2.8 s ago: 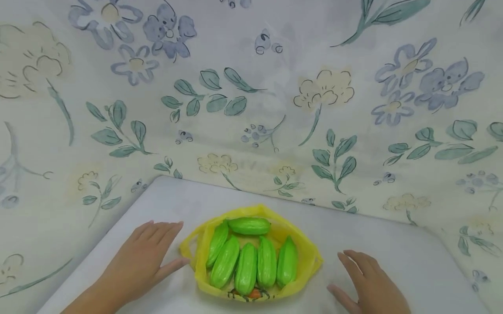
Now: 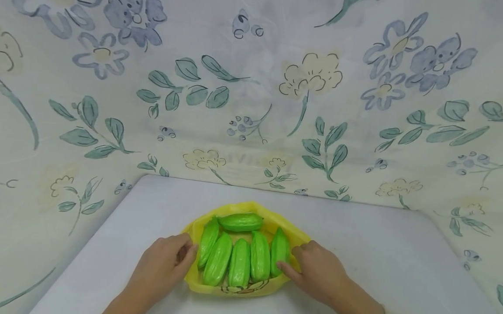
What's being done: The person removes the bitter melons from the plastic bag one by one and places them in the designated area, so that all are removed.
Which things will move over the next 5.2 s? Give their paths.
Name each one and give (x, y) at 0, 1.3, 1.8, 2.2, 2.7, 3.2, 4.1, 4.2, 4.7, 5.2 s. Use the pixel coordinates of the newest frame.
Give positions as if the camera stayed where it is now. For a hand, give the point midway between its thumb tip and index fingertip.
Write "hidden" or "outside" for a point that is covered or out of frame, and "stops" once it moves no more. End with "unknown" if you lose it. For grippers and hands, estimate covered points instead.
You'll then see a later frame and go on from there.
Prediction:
green bitter melon: (280, 252) (278, 250) (278, 249) (278, 248) (279, 245) (280, 241) (281, 239) (281, 239) (285, 240) (292, 239)
right hand: (273, 261) (271, 265) (272, 262) (272, 258) (274, 252) (276, 248) (277, 246) (277, 247) (282, 248) (288, 248)

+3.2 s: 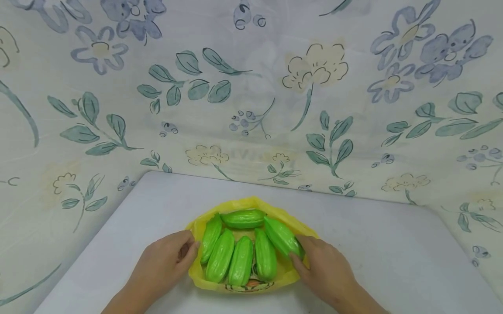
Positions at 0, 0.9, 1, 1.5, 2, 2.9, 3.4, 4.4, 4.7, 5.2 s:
green bitter melon: (284, 238) (284, 236) (285, 236) (289, 237) (296, 236) (311, 226) (318, 223) (326, 223) (330, 222) (331, 222)
right hand: (280, 245) (280, 243) (281, 244) (286, 246) (292, 245) (307, 235) (313, 231) (320, 230) (323, 228) (325, 227)

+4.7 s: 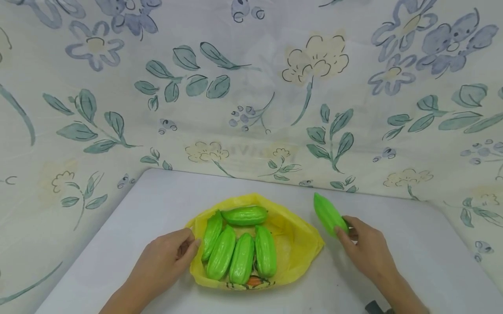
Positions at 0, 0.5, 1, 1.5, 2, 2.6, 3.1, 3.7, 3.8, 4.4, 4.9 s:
right hand: (324, 222) (326, 222) (327, 221) (326, 222) (326, 221) (325, 223) (323, 220) (308, 221) (306, 223) (285, 232) (273, 239)

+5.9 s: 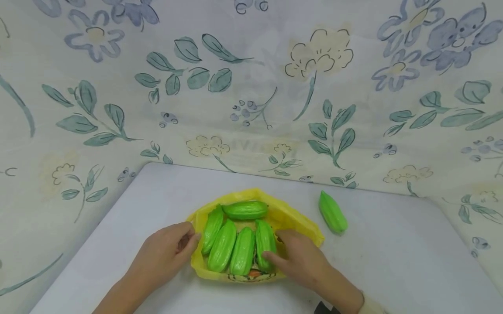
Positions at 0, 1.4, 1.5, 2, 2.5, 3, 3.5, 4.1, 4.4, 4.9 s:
green bitter melon: (266, 245) (268, 240) (268, 240) (269, 241) (269, 240) (271, 238) (276, 235) (278, 233) (279, 232) (282, 235)
right hand: (255, 245) (261, 248) (261, 248) (261, 250) (263, 250) (264, 242) (268, 240) (270, 237) stops

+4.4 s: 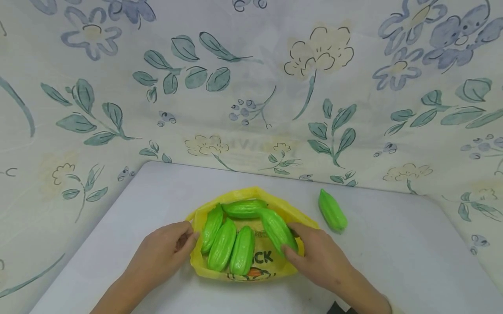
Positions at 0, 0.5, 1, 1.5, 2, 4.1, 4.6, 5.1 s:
green bitter melon: (278, 232) (282, 235) (288, 238) (297, 238) (302, 239) (339, 223) (347, 222) (356, 216)
right hand: (270, 235) (273, 237) (279, 240) (287, 241) (293, 242) (329, 231) (335, 227) (346, 221)

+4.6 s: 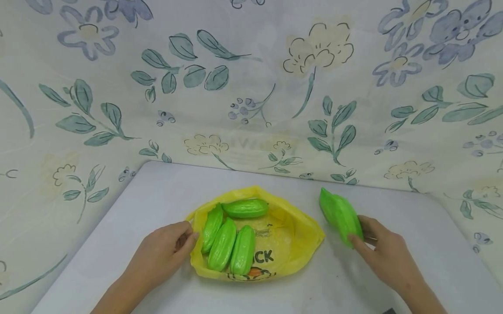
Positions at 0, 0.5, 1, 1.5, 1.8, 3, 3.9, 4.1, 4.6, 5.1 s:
green bitter melon: (348, 221) (357, 214) (359, 213) (356, 209) (354, 206) (348, 208) stops
right hand: (337, 226) (348, 219) (352, 216) (349, 212) (348, 209) (343, 209) (347, 207) (345, 206) (334, 204) (312, 206)

